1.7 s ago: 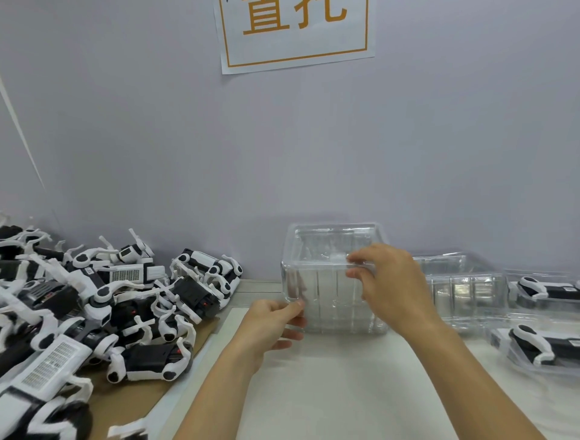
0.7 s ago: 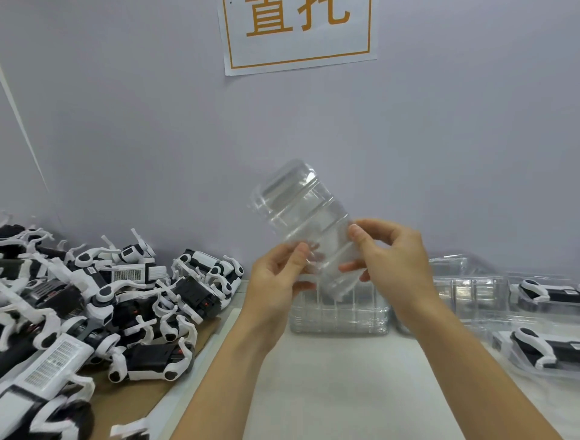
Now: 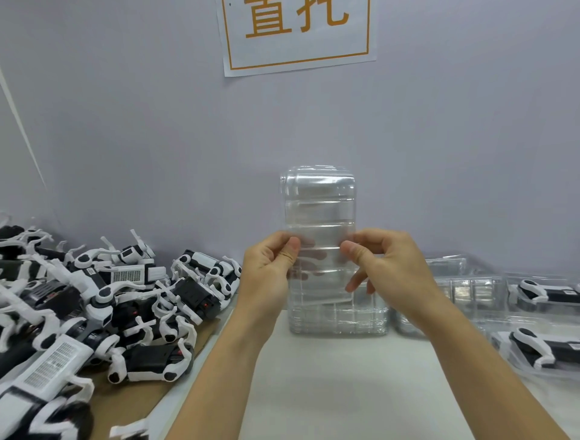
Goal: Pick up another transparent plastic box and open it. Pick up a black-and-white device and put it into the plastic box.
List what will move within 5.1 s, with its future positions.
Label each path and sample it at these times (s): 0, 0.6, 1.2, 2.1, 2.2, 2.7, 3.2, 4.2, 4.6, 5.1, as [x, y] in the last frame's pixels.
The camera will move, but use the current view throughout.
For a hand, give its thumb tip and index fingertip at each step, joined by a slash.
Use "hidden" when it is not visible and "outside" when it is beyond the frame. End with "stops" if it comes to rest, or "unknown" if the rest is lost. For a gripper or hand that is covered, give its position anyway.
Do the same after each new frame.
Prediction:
small stack of clear plastic boxes: [319, 234] [309, 231] [233, 225] [322, 238] stops
clear plastic box: hidden [332, 232] [445, 203] [458, 152] [409, 156] [308, 333] [355, 380] stops
black-and-white toy robot dog: [195, 296] [195, 296] [195, 296] [195, 296] [195, 296] [195, 296] [195, 296] [200, 292] [227, 250] [342, 238]
left hand: [293, 236]/[313, 244] [277, 235]/[299, 241] [212, 251]/[215, 240] [275, 267]/[283, 266] [258, 260]/[268, 260] [241, 269]/[252, 270] [278, 293]/[283, 295] [210, 287]/[207, 284] [235, 247]/[233, 241] [340, 289]/[347, 283]
right hand: [343, 243]/[338, 243] [348, 236]/[341, 241] [462, 212]/[447, 217] [471, 176]/[451, 183] [428, 173]/[411, 184] [314, 365]/[315, 341] [334, 348]/[338, 345] [331, 341]/[333, 340] [327, 308]/[318, 310] [334, 242]/[323, 262]

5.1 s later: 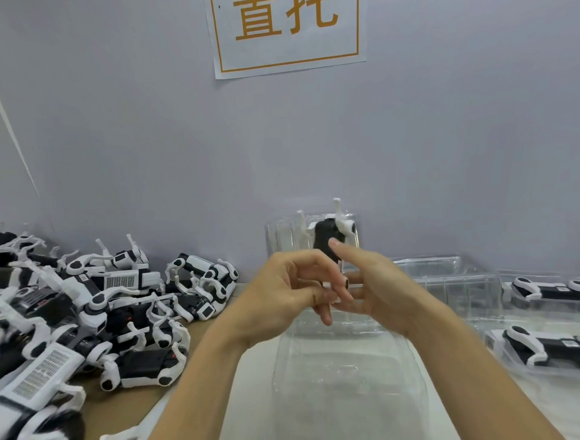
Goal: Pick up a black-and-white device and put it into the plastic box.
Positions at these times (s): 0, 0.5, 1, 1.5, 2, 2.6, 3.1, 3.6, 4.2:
clear plastic box: [350, 383] [350, 383] [341, 372] [340, 373] [337, 372] [331, 369] stops
black-and-white toy robot dog: [328, 240] [395, 238] [340, 279] [318, 329] [319, 337] [320, 335] [320, 341] [319, 344] [317, 348]
left hand: [332, 291]/[338, 285] [288, 283]/[297, 280] [291, 320]/[300, 316] [295, 315]/[309, 317] [282, 312]/[300, 316] [288, 318]/[298, 316] [287, 331]/[295, 315] [282, 340]/[293, 318] [285, 341]/[296, 318]
right hand: [325, 243]/[315, 263] [388, 233]/[387, 234] [343, 288]/[337, 277] [329, 339]/[318, 318] [326, 345]/[314, 319] [319, 345]/[305, 325] [321, 348]/[312, 332] [319, 349]/[313, 333] [298, 326]/[300, 305]

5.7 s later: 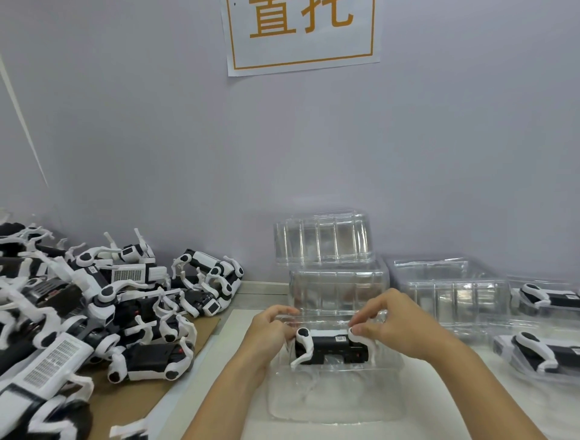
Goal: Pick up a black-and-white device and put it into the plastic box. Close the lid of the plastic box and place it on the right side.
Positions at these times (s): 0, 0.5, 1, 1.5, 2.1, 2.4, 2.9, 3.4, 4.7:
clear plastic box: [335, 368] [335, 369] [334, 370] [335, 370] [337, 370] [338, 370] [353, 306] [323, 252] [271, 238]
black-and-white toy robot dog: [331, 347] [330, 348] [324, 348] [327, 348] [334, 346] [337, 348] [353, 304] [314, 246] [274, 227]
left hand: [292, 338]/[301, 317] [291, 338]/[300, 317] [289, 337]/[301, 320] [290, 315]/[299, 310] [363, 353]/[340, 344] [363, 394]/[349, 333] [373, 351]/[356, 287] [347, 306]/[331, 247] [227, 218]/[274, 225]
right hand: [348, 328]/[348, 329] [348, 327]/[345, 329] [297, 338]/[290, 323] [312, 317]/[303, 318] [340, 306]/[330, 311] [341, 301]/[331, 305] [377, 247]/[367, 245] [350, 245]/[364, 193] [313, 247]/[306, 235]

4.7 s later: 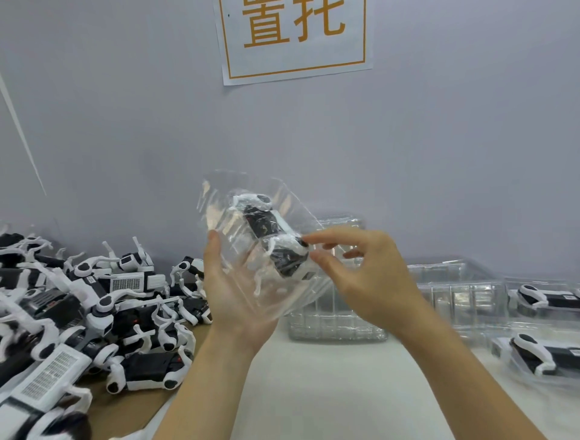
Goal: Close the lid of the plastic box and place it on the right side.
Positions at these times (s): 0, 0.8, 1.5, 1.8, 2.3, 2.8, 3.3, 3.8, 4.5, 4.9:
clear plastic box: [267, 245] [268, 245] [293, 259] [313, 270] [312, 271] [311, 269] [309, 273] [337, 332] [345, 375] [412, 377]
black-and-white toy robot dog: [270, 234] [279, 240] [305, 261] [319, 268] [316, 270] [317, 262] [316, 267] [328, 330] [339, 357] [416, 356]
left hand: [223, 226]/[271, 232] [227, 231]/[274, 231] [265, 234]/[298, 246] [276, 241]/[317, 253] [279, 240]/[311, 254] [269, 239]/[308, 248] [277, 240]/[312, 251] [354, 354]/[339, 312] [282, 307]/[270, 337] [288, 298]/[296, 315]
right hand: [309, 253]/[301, 241] [307, 287]/[308, 272] [333, 261]/[335, 265] [329, 248]/[332, 233] [321, 240]/[324, 236] [321, 229]/[325, 225] [326, 240]/[330, 232] [398, 235]/[384, 234] [331, 283]/[321, 287] [312, 304]/[302, 299]

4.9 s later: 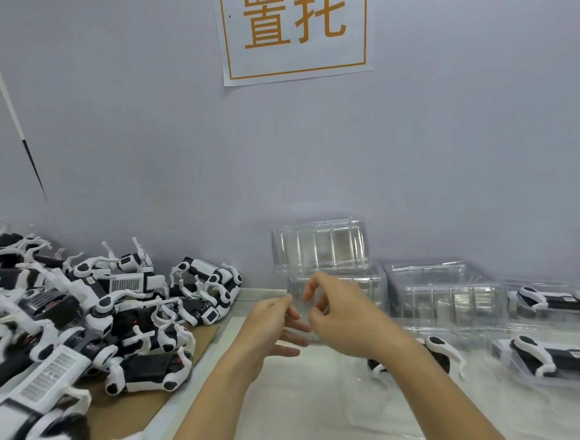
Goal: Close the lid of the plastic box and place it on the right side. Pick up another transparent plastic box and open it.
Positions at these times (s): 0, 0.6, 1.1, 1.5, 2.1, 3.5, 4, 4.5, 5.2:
small stack of clear plastic boxes: [321, 245] [321, 245] [321, 245] [321, 245] [321, 245] [329, 252] [289, 227] [307, 240] [314, 241]
clear plastic box: [412, 379] [470, 382] [558, 372] [555, 368] stops
black-and-white toy robot dog: [417, 357] [479, 359] [563, 358] stops
clear plastic box with a robot dog inside: [545, 357] [561, 356] hidden hidden hidden hidden hidden hidden hidden
left hand: [289, 299]/[296, 317] [285, 317]/[292, 324] [289, 321]/[295, 329] [289, 322]/[296, 331] [296, 321]/[303, 327] [286, 283]/[282, 267] [285, 233]/[295, 237] [290, 241]/[302, 251] [288, 240]/[308, 241]
right hand: [313, 306]/[302, 301] [340, 335]/[342, 334] [433, 323]/[443, 333] [431, 292]/[432, 277] [422, 295]/[415, 281] [350, 267]/[357, 249] [326, 234]/[335, 244] [316, 244]/[317, 254] [332, 231]/[327, 240]

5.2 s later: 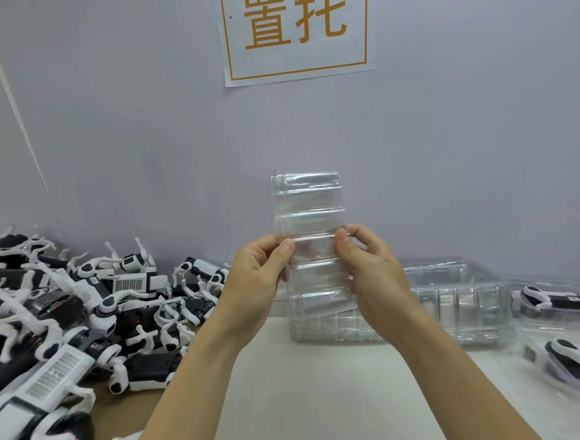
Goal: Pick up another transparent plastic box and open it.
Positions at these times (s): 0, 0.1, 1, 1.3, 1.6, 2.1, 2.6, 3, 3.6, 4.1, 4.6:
small stack of clear plastic boxes: [313, 241] [313, 242] [313, 243] [260, 229] [279, 215] [331, 236] [337, 266] stops
clear plastic box: hidden hidden [334, 237] [419, 210] [452, 211] [472, 198] [423, 174] [311, 253] [305, 258] [298, 328] [311, 364]
left hand: [289, 240]/[309, 241] [290, 242]/[310, 239] [286, 249]/[303, 242] [239, 244]/[251, 233] [275, 239]/[275, 227] [333, 257]/[343, 258] [302, 269]/[313, 287] [212, 203]/[231, 208] [262, 229]/[259, 221] [191, 250]/[199, 256] [194, 341]/[189, 340]
right hand: [333, 231]/[328, 239] [333, 231]/[326, 240] [356, 227]/[348, 229] [445, 216]/[431, 216] [486, 223]/[469, 214] [512, 222]/[493, 207] [478, 183]/[453, 179] [329, 263]/[327, 258] [280, 311]/[274, 248] [288, 356]/[282, 319] [286, 399]/[280, 356]

